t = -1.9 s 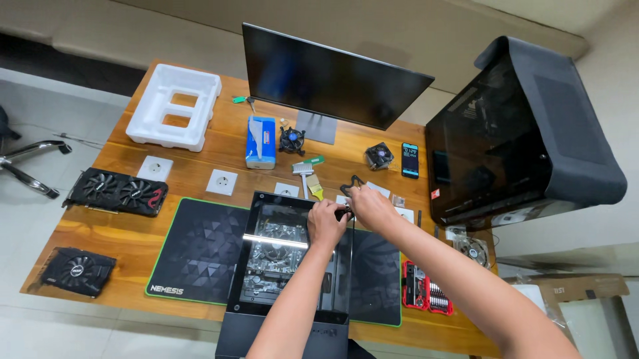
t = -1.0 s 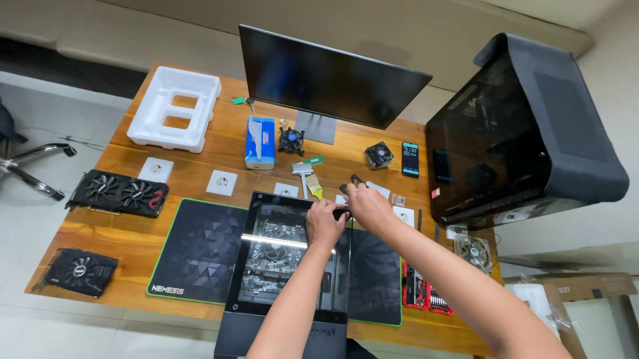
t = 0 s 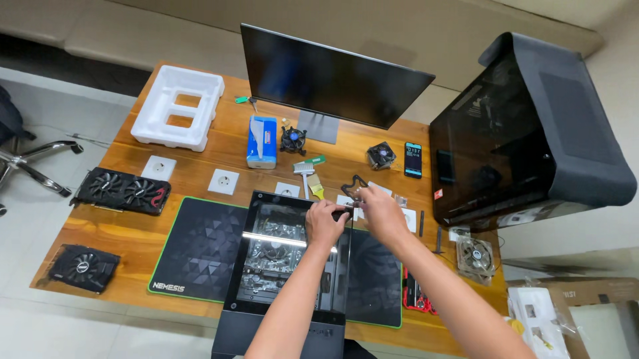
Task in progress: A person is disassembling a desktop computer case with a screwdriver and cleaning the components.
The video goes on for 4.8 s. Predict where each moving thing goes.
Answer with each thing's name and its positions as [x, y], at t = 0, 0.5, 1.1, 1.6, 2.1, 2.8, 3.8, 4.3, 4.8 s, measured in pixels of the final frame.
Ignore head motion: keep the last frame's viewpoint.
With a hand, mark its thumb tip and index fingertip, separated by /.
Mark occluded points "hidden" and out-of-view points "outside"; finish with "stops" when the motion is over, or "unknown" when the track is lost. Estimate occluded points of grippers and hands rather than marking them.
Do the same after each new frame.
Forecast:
red and black screwdriver: [357, 203] [369, 275] [363, 283] [363, 283] [363, 283] [363, 283] [367, 279] [352, 281] [252, 316]
small side panel screw: hidden hidden [347, 211] [344, 211] [381, 236] [426, 272] hidden hidden hidden
left hand: [348, 215]/[343, 210] [348, 215]/[343, 210] [325, 255]/[322, 243] [315, 303]/[315, 283] [312, 308]/[314, 297] [309, 302]/[309, 293] [310, 305]/[315, 297] [239, 311]/[246, 303] [230, 314]/[232, 302]
right hand: [362, 205]/[360, 198] [372, 279]/[372, 268] [369, 254]/[369, 249] [342, 212]/[344, 208] [379, 236]/[381, 235] [423, 274]/[424, 274] [365, 283]/[367, 282] [348, 288]/[352, 282] [251, 321]/[253, 317]

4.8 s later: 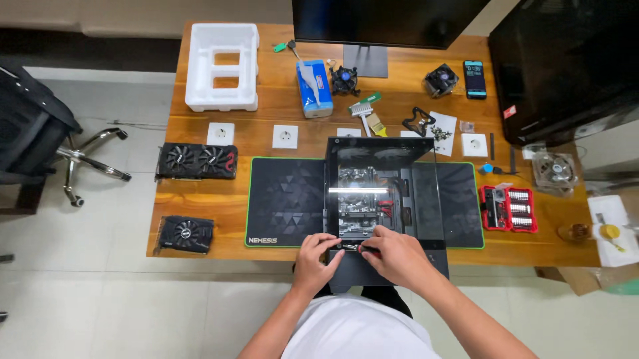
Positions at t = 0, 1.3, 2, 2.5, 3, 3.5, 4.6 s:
red and black screwdriver: [363, 248] [345, 238] hidden hidden [353, 244] [352, 246] [343, 244]
right hand: [364, 253]/[363, 249] [350, 246]/[358, 257] [355, 245]/[357, 252] [350, 254]/[348, 258] [355, 246]/[349, 244] [353, 252]/[349, 246] [344, 250]/[345, 248]

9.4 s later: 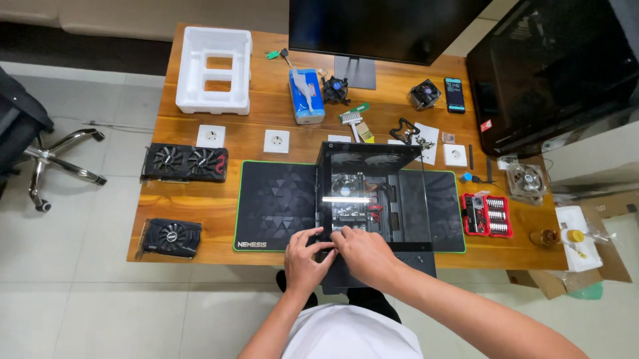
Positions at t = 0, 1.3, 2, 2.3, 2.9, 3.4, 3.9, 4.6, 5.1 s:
red and black screwdriver: hidden [435, 236] [420, 212] [425, 211] stops
small side panel screw: hidden hidden hidden hidden hidden [327, 245] [387, 219] [480, 210] [475, 199]
left hand: [333, 251]/[333, 247] [341, 249]/[334, 243] [337, 249]/[329, 242] [338, 248]/[328, 241] [339, 250]/[329, 241] [336, 257]/[325, 240] [337, 257]/[315, 234] [336, 253]/[314, 233] [331, 256]/[311, 241]
right hand: [348, 251]/[341, 245] [434, 234]/[435, 232] [416, 211]/[422, 209] [437, 205]/[444, 199] [358, 246]/[356, 236] [329, 251]/[328, 247] [385, 222]/[384, 217] [479, 211]/[480, 210] [475, 201]/[479, 198]

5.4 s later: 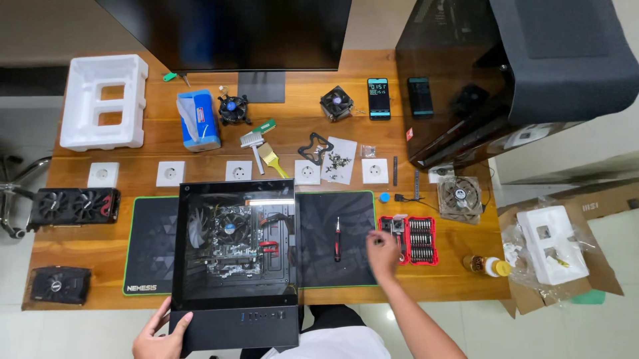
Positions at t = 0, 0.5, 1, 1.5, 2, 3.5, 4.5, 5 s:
red and black screwdriver: [337, 239] [336, 237] [338, 217] [231, 210] [198, 187] [185, 181] [170, 180] [175, 180]
left hand: [189, 313]/[167, 299] [190, 314]/[170, 289] [184, 271]/[179, 258] [189, 209]/[181, 196] [192, 191]/[193, 185] [192, 190]/[194, 184] [186, 192]/[190, 184] [186, 192]/[189, 184]
right hand: [370, 237]/[370, 234] [329, 246]/[341, 240] [338, 227]/[341, 222] [227, 211]/[228, 205] [203, 190]/[204, 184] [191, 184]/[198, 180] [178, 179]/[170, 180] [173, 174]/[169, 164]

